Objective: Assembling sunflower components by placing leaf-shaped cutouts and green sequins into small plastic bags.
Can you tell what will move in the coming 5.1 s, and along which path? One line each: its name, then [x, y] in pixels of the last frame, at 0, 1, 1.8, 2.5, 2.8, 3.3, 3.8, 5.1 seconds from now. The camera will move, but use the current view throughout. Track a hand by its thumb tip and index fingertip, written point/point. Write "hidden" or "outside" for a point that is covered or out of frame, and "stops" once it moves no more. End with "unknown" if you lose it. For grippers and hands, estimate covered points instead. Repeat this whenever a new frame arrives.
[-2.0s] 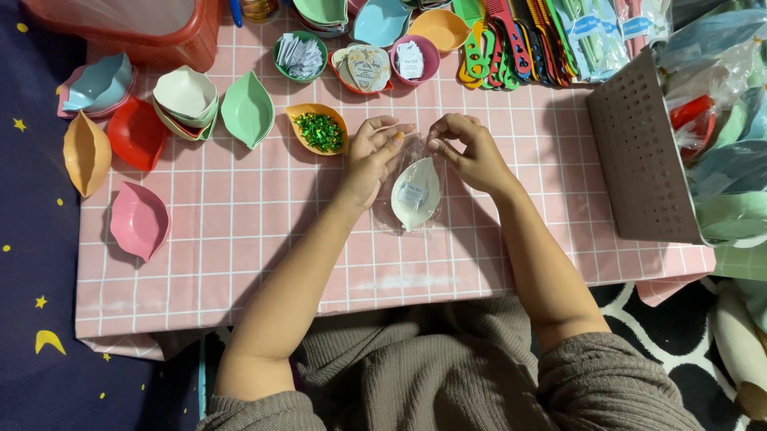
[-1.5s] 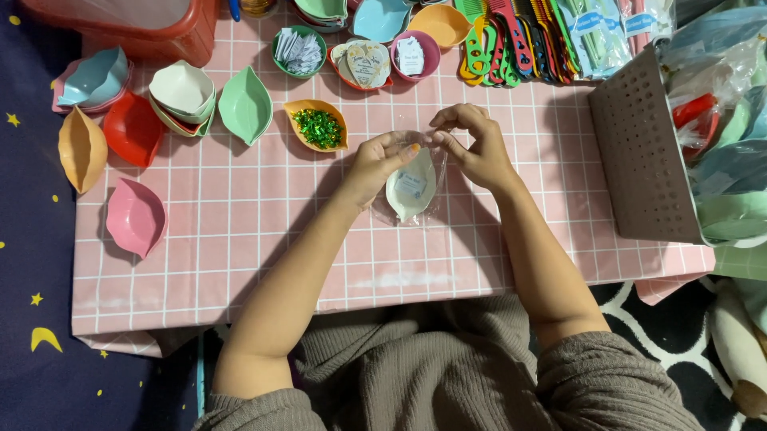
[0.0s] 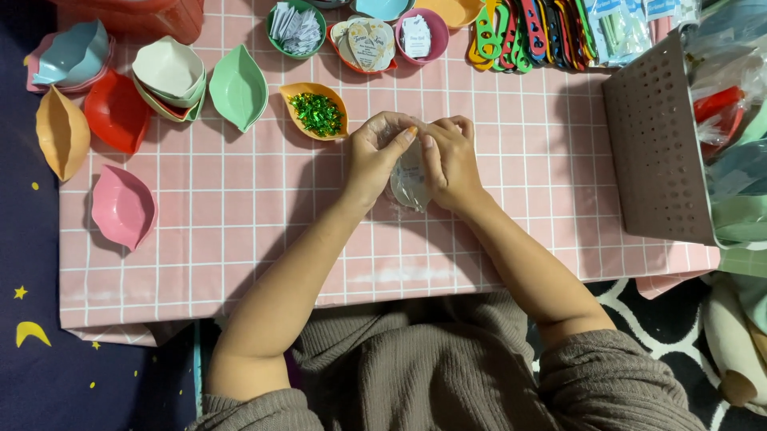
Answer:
right hand: [428, 137]/[402, 125] [423, 126]/[418, 128] [430, 125]/[420, 129] [438, 123]/[424, 132] [428, 128]/[414, 136] [426, 126]/[413, 126] [422, 137]/[415, 133] [432, 131]/[429, 125]

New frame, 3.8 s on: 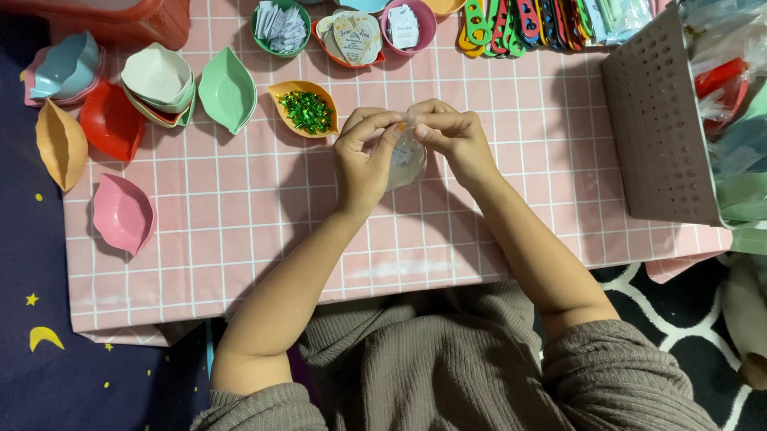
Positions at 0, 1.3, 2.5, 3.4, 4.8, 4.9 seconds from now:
white leaf-shaped dish in clear plastic bag: [405, 158] [404, 156] [414, 138] [413, 141] [412, 147] [412, 150]
left hand: [403, 123]/[407, 119] [406, 120]/[395, 116] [271, 112]/[290, 99] [293, 97]/[290, 95] [318, 101]/[321, 101] [333, 106]/[337, 107]
right hand: [410, 129]/[403, 125] [422, 122]/[419, 116] [436, 104]/[433, 98] [433, 107]/[431, 102] [428, 109]/[424, 106] [427, 112]/[422, 108]

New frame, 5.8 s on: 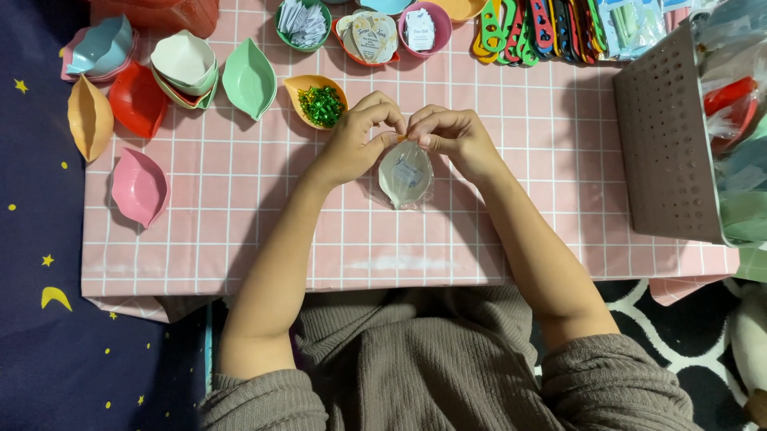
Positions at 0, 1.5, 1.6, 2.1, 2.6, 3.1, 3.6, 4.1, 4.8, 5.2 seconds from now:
white leaf-shaped dish in clear plastic bag: [405, 172] [403, 172] [402, 171] [402, 166] [404, 165] [406, 164] [404, 179] [403, 179] [391, 171] [386, 164]
thin gold twist tie: [404, 134] [404, 130] [404, 129] [408, 122] [411, 120] [414, 120] [415, 143] [411, 142] [404, 126] [395, 118]
left hand: [405, 134]/[404, 135] [399, 131]/[405, 128] [402, 130]/[407, 126] [405, 116]/[406, 119] [406, 125]/[410, 125] [411, 123]/[415, 122] [423, 145]/[427, 123] [419, 146]/[418, 134] [410, 125]/[406, 118] [399, 113]/[381, 106]
right hand: [414, 141]/[412, 140] [409, 136]/[408, 135] [410, 134]/[410, 132] [416, 125]/[412, 123] [412, 129]/[413, 121] [414, 129]/[420, 118] [409, 147]/[419, 108] [409, 150]/[424, 91] [409, 131]/[434, 94] [410, 133]/[426, 88]

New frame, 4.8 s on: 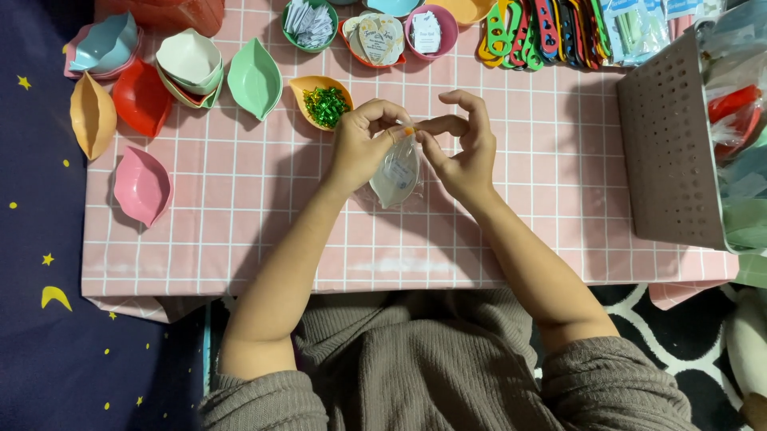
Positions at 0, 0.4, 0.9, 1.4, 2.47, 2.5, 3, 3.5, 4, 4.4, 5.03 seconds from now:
white leaf-shaped dish in clear plastic bag: [397, 172] [392, 166] [398, 172] [400, 173] [393, 177] [393, 177] [392, 179] [397, 190] [396, 184] [401, 179] [403, 174]
left hand: [416, 127]/[412, 120] [405, 115]/[388, 108] [410, 134]/[404, 113] [417, 135]/[409, 117] [417, 136]/[410, 124] [417, 136]/[411, 124] [414, 139]/[411, 128] [416, 149]/[412, 129] [411, 137]/[410, 124] [407, 132]/[405, 116] [401, 126]/[396, 121]
right hand: [415, 133]/[442, 97] [416, 135]/[434, 91] [406, 134]/[410, 122] [425, 122]/[422, 126] [423, 131]/[421, 129] [424, 131]/[421, 130] [418, 143]/[422, 136] [414, 144]/[417, 136] [411, 139]/[416, 109] [416, 134]/[429, 110] [415, 138]/[437, 97]

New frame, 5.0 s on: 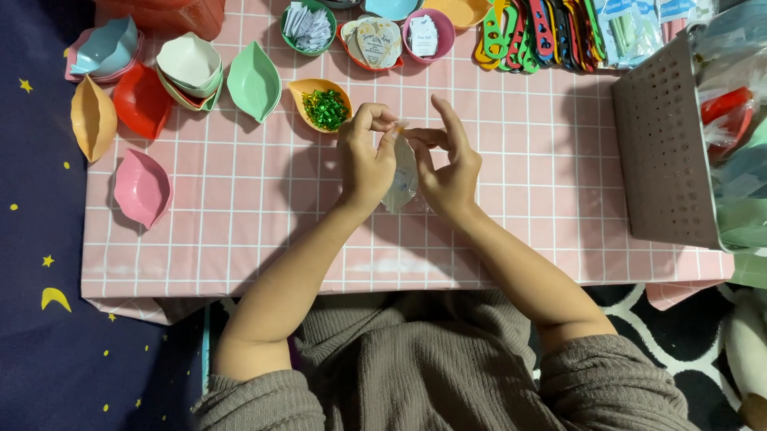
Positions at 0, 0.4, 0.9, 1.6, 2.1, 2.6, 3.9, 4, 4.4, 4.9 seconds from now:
white leaf-shaped dish in clear plastic bag: [400, 175] [392, 174] [405, 165] [395, 169] [404, 160] [414, 172] [418, 167] [419, 168] [412, 180] [417, 182]
thin gold twist tie: [399, 128] [394, 124] [400, 120] [396, 121] [400, 121] [419, 129] [414, 126] [413, 127] [406, 132] [405, 133]
left hand: [398, 128]/[393, 123] [394, 121]/[390, 121] [399, 123]/[400, 108] [397, 124]/[396, 104] [405, 121]/[386, 85] [421, 135]/[410, 105] [410, 127]/[407, 108] [409, 127]/[408, 108] [411, 126]/[410, 122] [404, 122]/[407, 126]
right hand: [413, 139]/[434, 99] [401, 148]/[421, 112] [423, 131]/[442, 95] [414, 150]/[398, 115] [429, 129]/[430, 96] [424, 120]/[424, 124] [416, 129]/[426, 106] [411, 133]/[423, 104] [403, 145]/[415, 104] [408, 149]/[418, 101]

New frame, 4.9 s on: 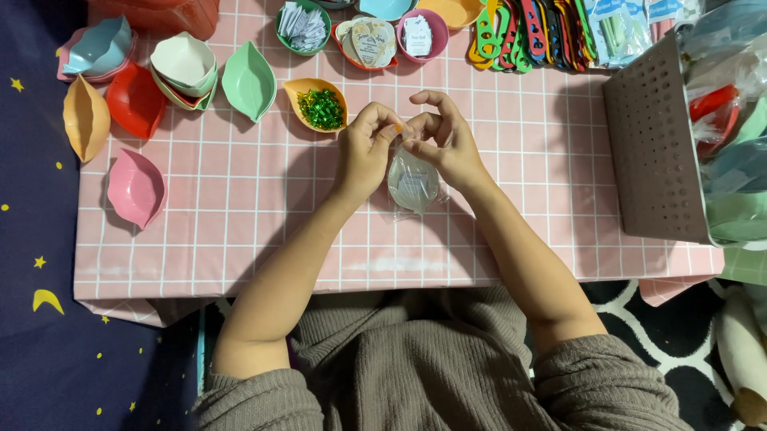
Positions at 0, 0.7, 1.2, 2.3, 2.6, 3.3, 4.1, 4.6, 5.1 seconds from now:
white leaf-shaped dish in clear plastic bag: [412, 180] [402, 177] [408, 185] [397, 172] [400, 177] [404, 179] [397, 177] stops
thin gold twist tie: [400, 131] [400, 127] [402, 134] [412, 126] [413, 131] [423, 130] [408, 127] stops
left hand: [399, 120]/[402, 124] [403, 117]/[398, 120] [409, 123]/[401, 130] [407, 131]/[405, 125] [411, 144]/[415, 136] [421, 139]/[416, 140] [406, 123]/[408, 126] [409, 126]/[407, 123] [404, 124]/[401, 122]
right hand: [403, 147]/[412, 99] [397, 142]/[410, 99] [402, 144]/[415, 100] [413, 121]/[414, 115] [411, 125]/[417, 126] [421, 115]/[419, 120] [413, 129]/[416, 105] [410, 132]/[409, 114] [410, 130]/[410, 124]

